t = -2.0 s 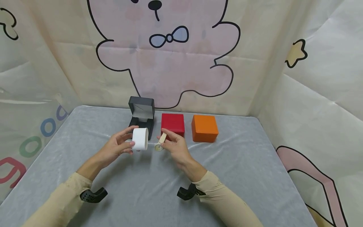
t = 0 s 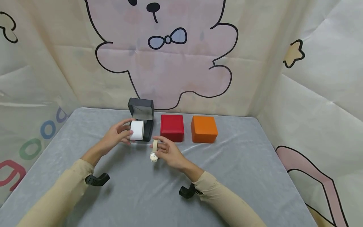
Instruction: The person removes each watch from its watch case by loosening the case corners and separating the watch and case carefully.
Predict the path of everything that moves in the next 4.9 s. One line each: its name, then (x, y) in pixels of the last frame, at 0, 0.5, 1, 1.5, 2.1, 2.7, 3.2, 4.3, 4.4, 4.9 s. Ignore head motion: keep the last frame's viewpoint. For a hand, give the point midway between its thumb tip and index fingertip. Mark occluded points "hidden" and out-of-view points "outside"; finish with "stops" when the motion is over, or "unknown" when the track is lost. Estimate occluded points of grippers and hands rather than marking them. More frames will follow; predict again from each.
left hand: (136, 126) (135, 123) (135, 121) (136, 120) (137, 121) (137, 121) (137, 120) stops

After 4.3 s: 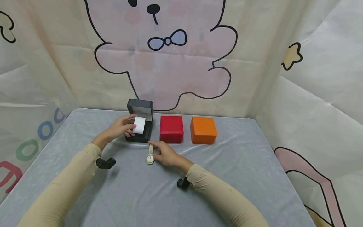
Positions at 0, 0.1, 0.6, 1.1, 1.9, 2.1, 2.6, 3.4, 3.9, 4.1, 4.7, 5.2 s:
left hand: (138, 120) (138, 120) (139, 121) (139, 121) (139, 122) (139, 122) (138, 124) (139, 125) (139, 125) (140, 124) (156, 126) (166, 124)
right hand: (152, 150) (151, 150) (151, 151) (151, 152) (151, 152) (152, 152) (151, 153) (153, 151) (162, 149) (167, 147) (184, 144) (188, 140)

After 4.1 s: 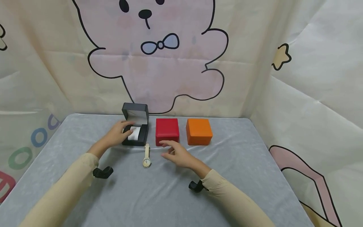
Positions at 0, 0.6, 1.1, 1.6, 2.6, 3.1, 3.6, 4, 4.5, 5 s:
left hand: (135, 127) (151, 128) (161, 126) (165, 125) (164, 129) (164, 129) (164, 127) (164, 126) (165, 124) (164, 121)
right hand: (163, 149) (179, 145) (183, 142) (179, 138) (178, 135) (178, 135) (176, 138) (177, 135) (176, 139) (176, 139)

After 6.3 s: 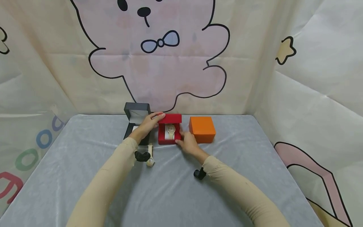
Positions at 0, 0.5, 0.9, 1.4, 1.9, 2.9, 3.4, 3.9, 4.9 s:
left hand: (166, 114) (166, 112) (166, 111) (165, 109) (165, 111) (161, 112) (159, 115) (158, 116) (170, 127)

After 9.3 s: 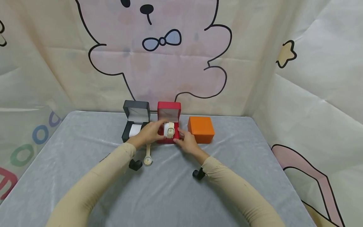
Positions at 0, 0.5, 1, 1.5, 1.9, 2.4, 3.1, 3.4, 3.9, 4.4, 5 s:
square-faced watch on white cushion: (170, 131) (169, 130) (170, 127) (166, 127) (166, 130) (165, 132) (165, 137) (164, 139) (166, 144) (168, 148) (170, 150)
left hand: (170, 130) (170, 129) (170, 126) (166, 126) (166, 128) (165, 130) (164, 135) (163, 137) (164, 141) (168, 146) (170, 149)
right hand: (178, 134) (178, 134) (178, 134) (178, 134) (178, 134) (178, 134) (179, 133) (182, 134) (181, 139) (177, 143) (171, 149)

